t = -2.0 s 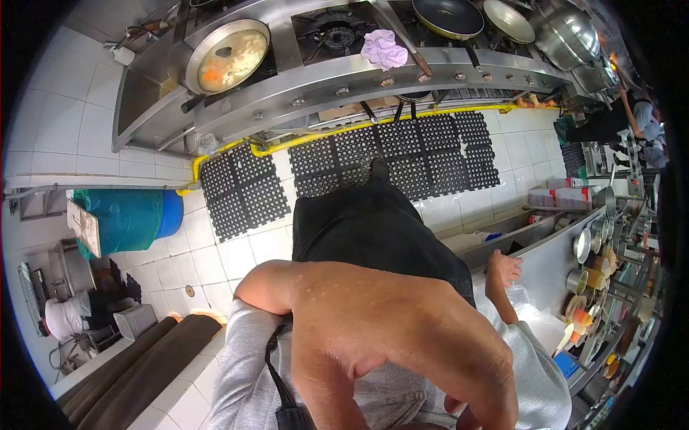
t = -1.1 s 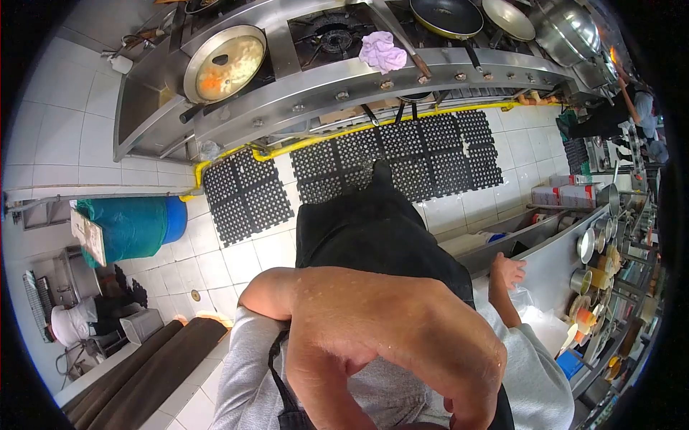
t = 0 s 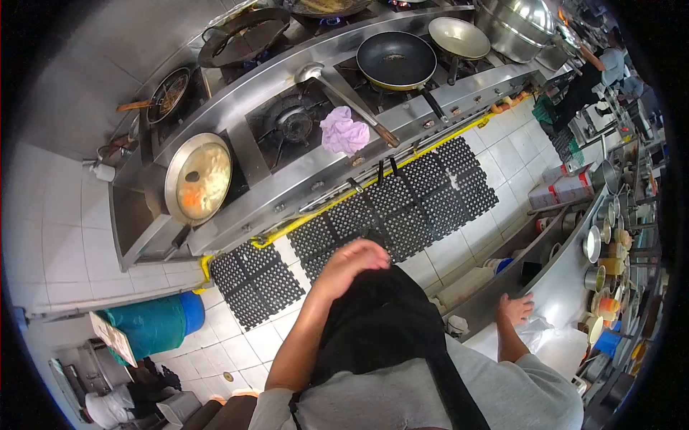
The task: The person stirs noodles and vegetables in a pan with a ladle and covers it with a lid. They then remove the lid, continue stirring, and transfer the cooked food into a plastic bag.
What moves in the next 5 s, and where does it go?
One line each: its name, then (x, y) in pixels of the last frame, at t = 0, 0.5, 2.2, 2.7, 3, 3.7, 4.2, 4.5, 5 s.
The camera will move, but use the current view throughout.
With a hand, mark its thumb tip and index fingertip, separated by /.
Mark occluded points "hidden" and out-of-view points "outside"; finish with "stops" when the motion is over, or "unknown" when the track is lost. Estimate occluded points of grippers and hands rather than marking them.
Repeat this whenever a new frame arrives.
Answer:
glass lid with black knob: (202, 180) (202, 180) (202, 180) (202, 180) (202, 180) (203, 178) (216, 125) (278, 121) (277, 125)
left hand: (373, 254)/(382, 253) (265, 330)/(267, 334) (235, 305)/(238, 305) (172, 222)/(181, 232) (209, 210)/(214, 215) (205, 240)/(221, 240) (246, 318)/(257, 323) (242, 302)/(250, 306) (246, 302)/(254, 305)
right hand: (508, 296)/(534, 294) (508, 292)/(534, 287) (423, 132)/(432, 129) (426, 287)/(426, 287) (400, 225)/(406, 226) (191, 177)/(186, 170) (203, 118)/(202, 108) (265, 112)/(266, 103) (273, 113)/(275, 98)

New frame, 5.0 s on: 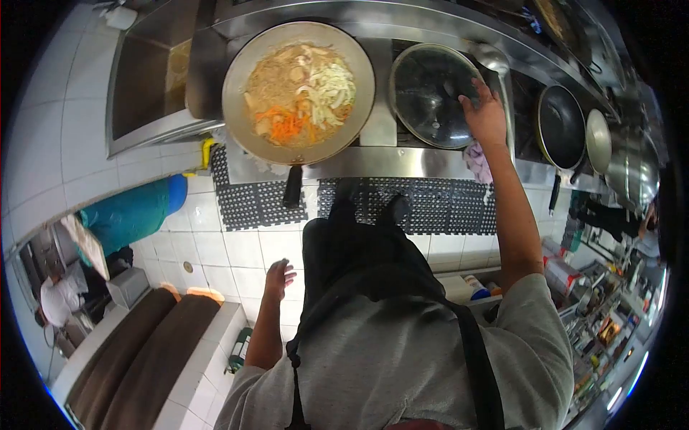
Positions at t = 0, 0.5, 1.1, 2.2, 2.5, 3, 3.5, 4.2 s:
glass lid with black knob: (439, 96) (441, 104) (438, 257) (364, 171) hidden hidden hidden hidden
left hand: (284, 260)/(288, 260) (282, 239)/(283, 240) (363, 255)/(360, 252) (353, 246)/(351, 222) (347, 235)/(344, 211) (352, 238)/(354, 214) (363, 243)/(371, 222) (300, 208)/(300, 205)
right hand: (462, 98)/(475, 81) (452, 106)/(459, 92) (454, 265)/(459, 260) (365, 164)/(370, 160) (350, 144)/(353, 140) (363, 197)/(366, 192) (393, 227)/(393, 227) (490, 235)/(501, 231)

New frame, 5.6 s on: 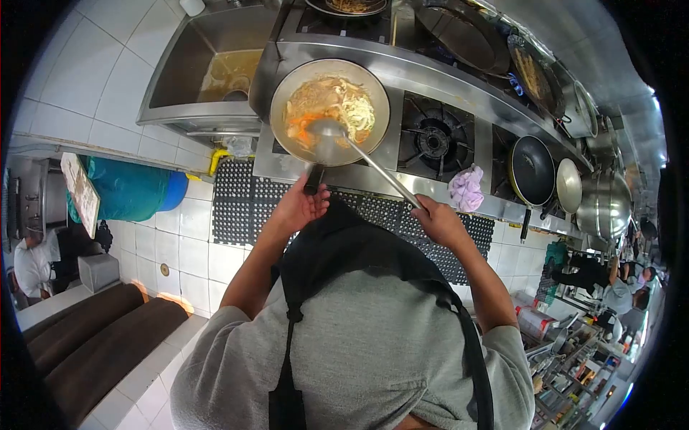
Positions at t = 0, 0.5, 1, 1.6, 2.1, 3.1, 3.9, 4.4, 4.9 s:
long steel ladle with wooden grip: (371, 161) (361, 155) (376, 165) (379, 150) (371, 130) (352, 126) (355, 133) (342, 147) (359, 188)
left hand: (301, 174)/(324, 189) (307, 187)/(315, 196) (325, 189)/(323, 188) (309, 212)/(311, 209) (280, 229)/(280, 231) (290, 193)/(298, 202) (317, 171)/(319, 178) (316, 173)/(316, 178) (318, 178)/(320, 183)
right hand: (417, 213)/(418, 201) (402, 207)/(406, 195) (413, 225)/(418, 212) (411, 194)/(416, 177) (405, 187)/(409, 174) (395, 181)/(400, 165) (389, 191)/(394, 176) (387, 194)/(386, 174) (407, 239)/(407, 225)

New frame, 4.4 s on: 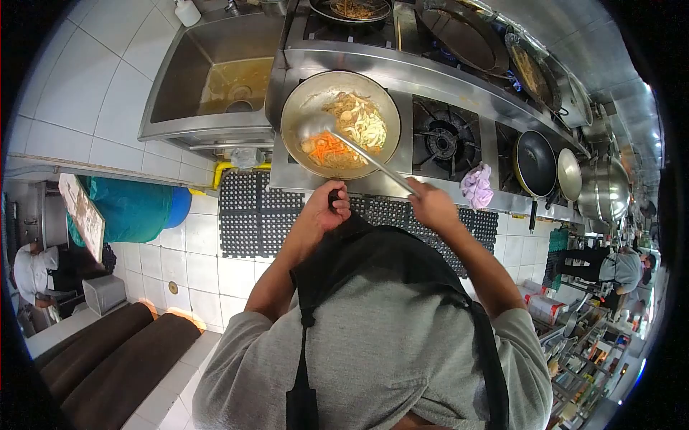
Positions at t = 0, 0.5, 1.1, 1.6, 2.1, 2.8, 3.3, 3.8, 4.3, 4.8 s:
long steel ladle with wooden grip: (364, 155) (387, 194) (427, 165) (424, 140) (390, 131) (369, 152) (367, 164) (386, 143) (369, 163) (369, 164)
left hand: (342, 182)/(342, 187) (344, 187)/(346, 192) (343, 182)/(350, 183) (346, 181)/(350, 184) (347, 180)/(352, 184) (343, 167)/(353, 183) (345, 173)/(346, 188) (349, 166)/(347, 176) (346, 175)/(342, 183) (345, 176)/(341, 183)
right hand: (413, 199)/(410, 179) (437, 240)/(435, 227) (481, 201)/(478, 182) (464, 193)/(465, 176) (412, 190)/(417, 178) (413, 201)/(413, 181) (398, 212)/(404, 207) (391, 202)/(398, 203) (396, 218)/(406, 215) (395, 220)/(403, 216)

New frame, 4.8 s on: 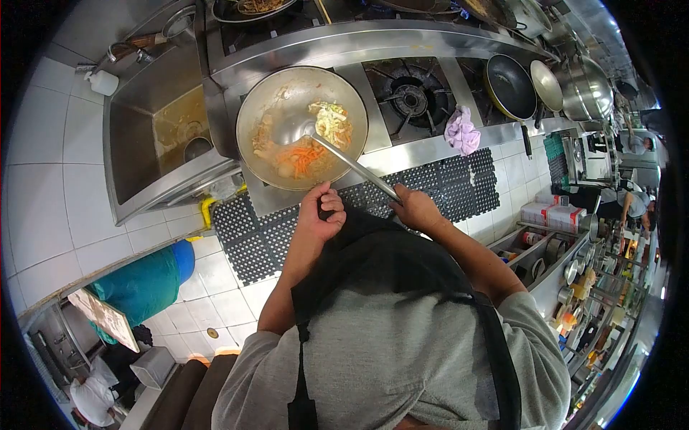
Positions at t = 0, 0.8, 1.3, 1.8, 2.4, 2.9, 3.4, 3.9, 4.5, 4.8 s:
beige wok pan with black handle: (301, 128) (301, 131) (302, 132) (302, 132) (302, 135) (310, 144) (293, 118) (425, 150) (411, 121) (417, 110)
long steel ladle with wooden grip: (346, 158) (346, 157) (348, 158) (347, 157) (346, 135) (355, 168) (370, 163) (472, 226) (439, 178) (440, 175)
left hand: (327, 183)/(326, 192) (328, 183)/(321, 191) (328, 183)/(321, 191) (328, 183)/(321, 192) (330, 189)/(328, 198) (326, 215)/(314, 222) (266, 201)/(257, 203) (349, 200)/(348, 199) (331, 157)/(330, 155) (344, 145)/(342, 140)
right hand: (394, 205)/(400, 197) (397, 206)/(404, 196) (398, 207)/(405, 197) (398, 207)/(404, 197) (395, 192)/(405, 185) (400, 213)/(402, 201) (394, 225)/(400, 216) (455, 285)/(460, 278) (409, 249)/(418, 243) (403, 246)/(416, 238)

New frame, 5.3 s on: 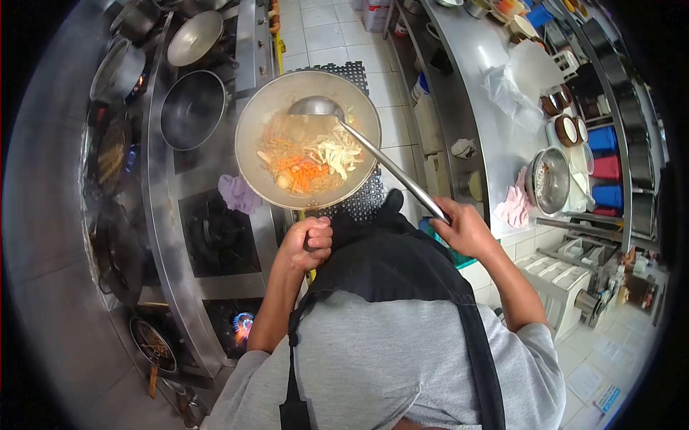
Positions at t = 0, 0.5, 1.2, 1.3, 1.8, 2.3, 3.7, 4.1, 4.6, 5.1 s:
beige wok pan with black handle: (308, 140) (365, 97) (356, 132) (352, 141) (342, 188) (330, 214) (318, 199) stops
long steel ladle with wooden grip: (381, 157) (459, 104) (419, 106) (423, 99) (441, 70) (486, 61) (494, 23) stops
left hand: (324, 222)/(316, 223) (375, 184)/(365, 182) (413, 205)/(409, 208) (422, 205)/(418, 210) (418, 202)/(421, 209) (392, 218)/(402, 212) (402, 140)/(400, 148) (424, 127)/(419, 134) (426, 112)/(423, 119) (405, 210)/(412, 213)
right hand: (440, 225)/(436, 205) (491, 183)/(487, 166) (491, 134)/(478, 123) (488, 121)/(472, 111) (431, 103)/(416, 103) (390, 143)/(390, 152) (463, 110)/(459, 108) (471, 107)/(470, 111) (484, 87)/(480, 90) (441, 102)/(438, 103)

